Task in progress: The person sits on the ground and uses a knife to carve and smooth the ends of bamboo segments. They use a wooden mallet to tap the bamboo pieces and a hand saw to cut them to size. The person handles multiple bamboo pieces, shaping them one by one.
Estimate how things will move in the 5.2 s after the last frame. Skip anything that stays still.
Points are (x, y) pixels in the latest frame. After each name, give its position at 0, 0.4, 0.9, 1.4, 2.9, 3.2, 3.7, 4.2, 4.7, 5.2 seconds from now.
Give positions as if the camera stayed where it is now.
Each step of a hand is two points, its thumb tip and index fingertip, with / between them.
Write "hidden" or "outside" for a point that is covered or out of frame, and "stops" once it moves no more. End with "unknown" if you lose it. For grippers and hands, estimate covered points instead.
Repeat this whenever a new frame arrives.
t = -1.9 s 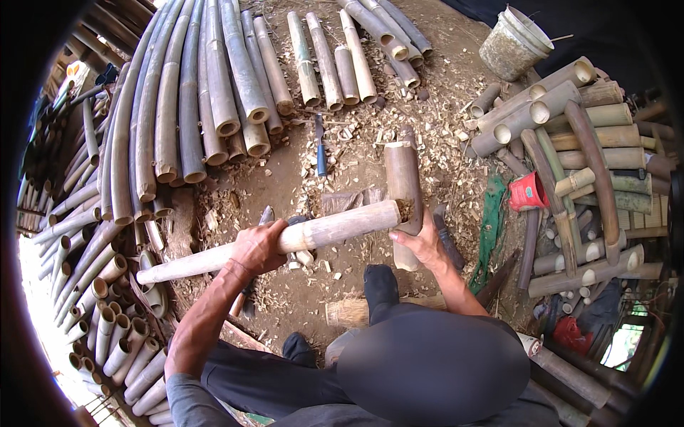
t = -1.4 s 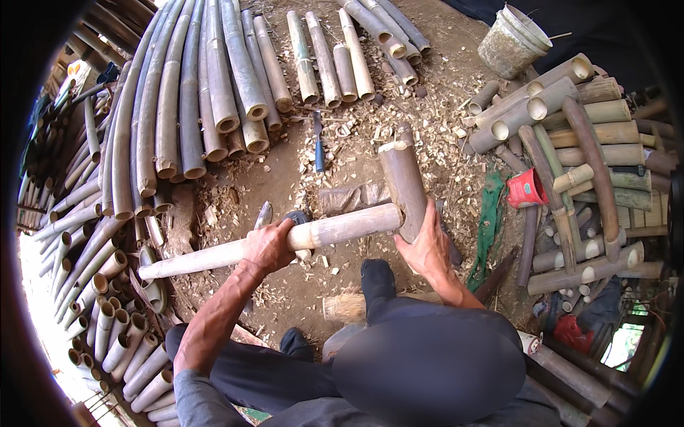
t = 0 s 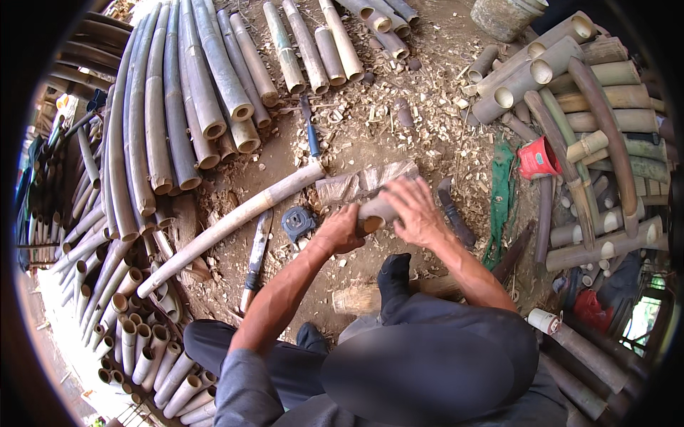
curved knife with dark handle: (455, 217) (450, 206) (458, 200) (354, 252) (369, 271) (348, 256) (386, 267) (370, 267) (367, 263) (404, 267)
left hand: (368, 236)/(359, 207) (391, 238)/(376, 228) (392, 250)/(361, 236) (326, 263)/(327, 253) (342, 280)/(345, 270) (320, 269)/(324, 262) (375, 303)/(368, 286) (339, 291)/(341, 279) (339, 293)/(339, 278) (409, 301)/(400, 274)
right hand: (398, 216)/(392, 184) (439, 225)/(448, 201) (454, 209)/(453, 215) (370, 250)/(353, 251) (377, 262)/(367, 265) (366, 252)/(352, 256) (381, 257)/(377, 266) (372, 263)/(365, 268) (370, 259)/(361, 264) (394, 270)/(396, 255)

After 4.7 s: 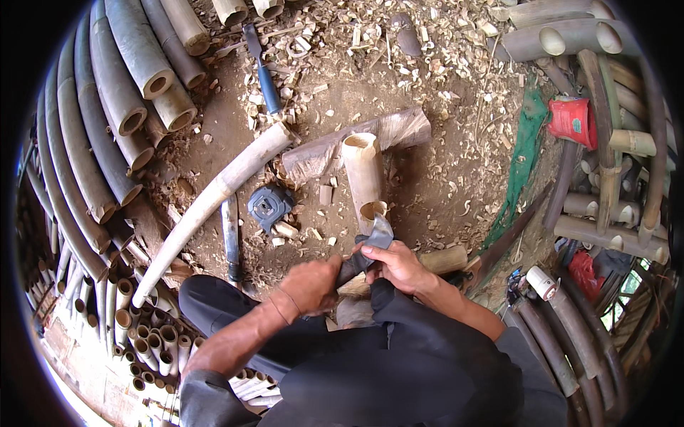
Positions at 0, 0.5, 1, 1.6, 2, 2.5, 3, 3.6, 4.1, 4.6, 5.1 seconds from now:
curved knife with dark handle: (363, 255) (409, 263) (423, 237) (401, 255) (398, 252) (412, 240) (415, 216) (410, 225) (403, 181) (361, 259) (348, 240)
left hand: (333, 290)/(331, 272) (412, 298)/(402, 263) (402, 222)/(423, 214) (391, 233)/(407, 228) (387, 231)/(401, 242) (402, 218)/(406, 242) (381, 210)/(401, 204) (399, 212)/(414, 228) (370, 215)/(400, 218) (353, 293)/(341, 272) (326, 262)/(317, 247)
right hand: (367, 248)/(355, 251) (397, 274)/(398, 247) (432, 246)/(420, 216) (409, 266)/(407, 237) (402, 263)/(401, 242) (408, 248)/(405, 222) (408, 233)/(408, 225) (414, 236)/(415, 223) (399, 214)/(406, 214) (356, 246)/(352, 261) (359, 223)/(341, 237)

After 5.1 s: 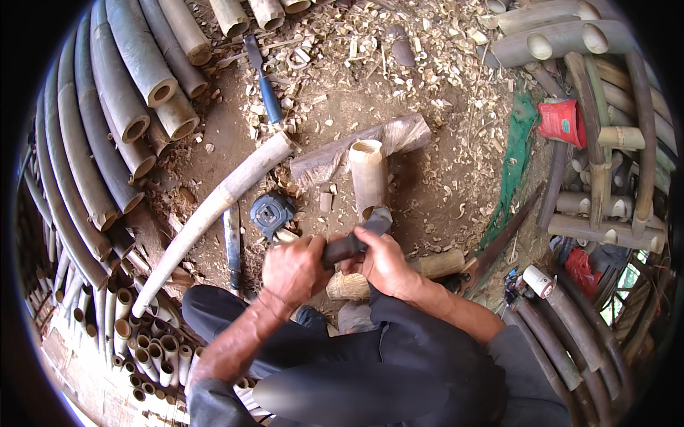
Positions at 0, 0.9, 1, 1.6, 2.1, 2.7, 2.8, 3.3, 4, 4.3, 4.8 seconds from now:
curved knife with dark handle: (347, 246) (355, 229) (334, 241) (381, 258) (356, 223) (356, 268) (386, 275) (488, 328) (467, 272) (462, 273) (402, 283)
left hand: (327, 267)/(318, 253) (333, 236)/(329, 234) (316, 246)/(315, 239) (389, 286)/(375, 273) (328, 226)/(322, 224) (330, 280)/(322, 272) (362, 288)/(353, 275) (382, 226)/(348, 203) (389, 223)/(368, 205) stops
right hand: (358, 229)/(341, 242) (379, 223)/(364, 227) (371, 231)/(359, 236) (380, 239)/(382, 250) (377, 217)/(361, 212) (378, 280)/(375, 280) (415, 305)/(429, 288) (458, 211)/(463, 197) (440, 196)/(444, 191) (437, 213)/(438, 206) (391, 289)/(387, 282)

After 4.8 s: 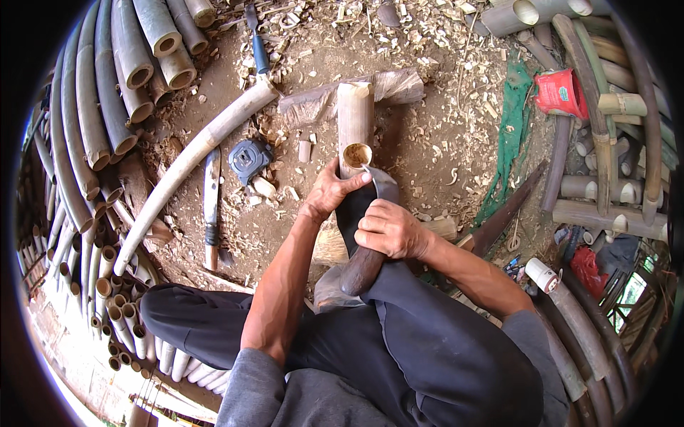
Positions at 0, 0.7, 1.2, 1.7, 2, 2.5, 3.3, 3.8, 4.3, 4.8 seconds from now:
long pale bamboo pole: (184, 163) (184, 163) (184, 163) (184, 163) (184, 163) (184, 163) (177, 191) (183, 219) (211, 218) (234, 234)
short bamboo tube with side hole: (356, 131) (355, 133) (356, 129) (357, 131) (357, 131) (359, 133) (408, 93) (462, 97) (400, 125) (391, 158)
curved knife with dark handle: (376, 230) (375, 222) (359, 218) (388, 137) (381, 129) (441, 106) (454, 157) stops
left hand: (370, 176)/(355, 160) (361, 176)/(355, 159) (360, 172)/(357, 162) (375, 166)/(355, 164) (370, 155)/(348, 166) (248, 153)/(231, 131) (210, 172)/(199, 146) (213, 201)/(199, 179) (251, 216)/(250, 171) (271, 231)/(270, 190)
right hand: (368, 246)/(362, 237) (368, 236)/(364, 227) (357, 236)/(352, 230) (399, 116)/(403, 117) (381, 113)/(385, 114) (444, 109)/(454, 90) (388, 118)/(416, 95) (450, 136)/(478, 113) (387, 177)/(417, 110) (389, 204)/(429, 131)

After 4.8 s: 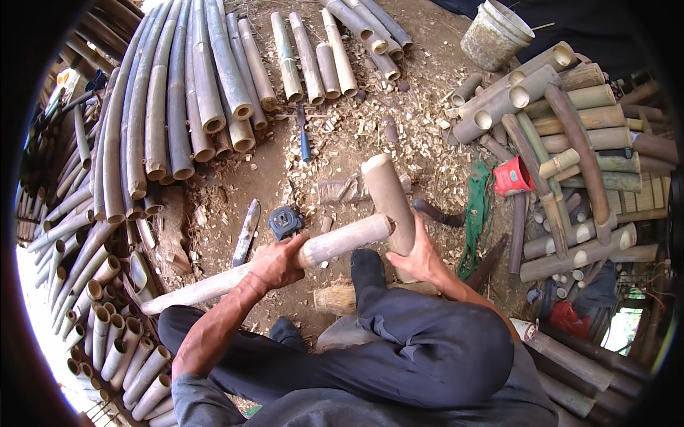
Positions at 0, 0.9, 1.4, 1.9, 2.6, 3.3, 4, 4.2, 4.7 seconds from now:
long pale bamboo pole: (271, 267) (289, 276) (291, 267) (291, 285) (286, 278) (312, 274) (314, 273) (318, 270) (305, 269)
short bamboo tube with side hole: (395, 216) (393, 210) (398, 208) (391, 211) (378, 210) (391, 230) (389, 237) (389, 238) (385, 220)
wooden club mallet: (353, 298) (353, 298) (353, 298) (353, 298) (444, 284) (443, 194) (438, 201) (410, 206) (427, 241)
left hand: (301, 270)/(308, 239) (313, 283)/(314, 259) (322, 272)/(320, 246) (331, 280)/(324, 252) (322, 262)/(315, 243) (356, 258)/(354, 236) (356, 264)/(359, 235) (357, 264)/(360, 235) (355, 253)/(352, 220)
right hand: (390, 255)/(415, 208) (391, 256)/(418, 211) (444, 195)/(443, 169) (414, 176)/(412, 162) (455, 298)/(451, 269) (425, 233)/(449, 202) (421, 243)/(440, 215) (418, 248)/(439, 214) (411, 276)/(435, 258)

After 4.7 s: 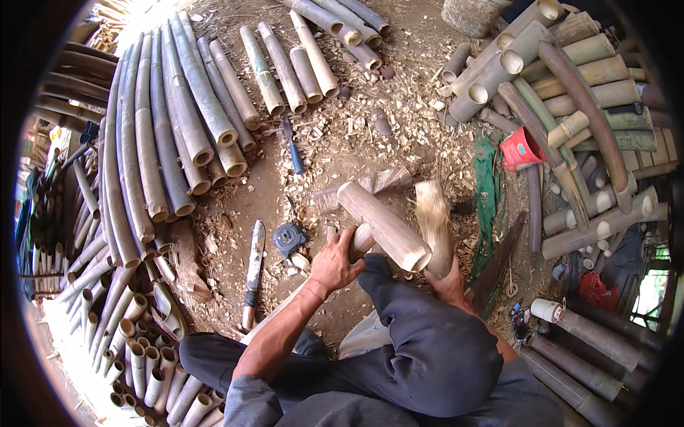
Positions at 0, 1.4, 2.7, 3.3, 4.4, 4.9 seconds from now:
long pale bamboo pole: (313, 284) (304, 265) (331, 290) (329, 293) (327, 290) (339, 248)
short bamboo tube with side hole: (384, 225) (341, 163) (391, 238) (386, 248) (371, 238) (384, 151)
wooden club mallet: (437, 235) (419, 253) (414, 192) (411, 210) (453, 207) (418, 248)
left hand: (361, 261)/(352, 228) (344, 234)/(328, 194) (367, 272)/(362, 242) (365, 279)/(361, 242) (357, 268)/(353, 237) (389, 206)/(379, 173)
right hand: (426, 273)/(449, 249) (420, 189)/(453, 146) (430, 240)/(443, 192) (426, 248)/(435, 207) (444, 249)/(467, 213) (384, 281)/(386, 283)

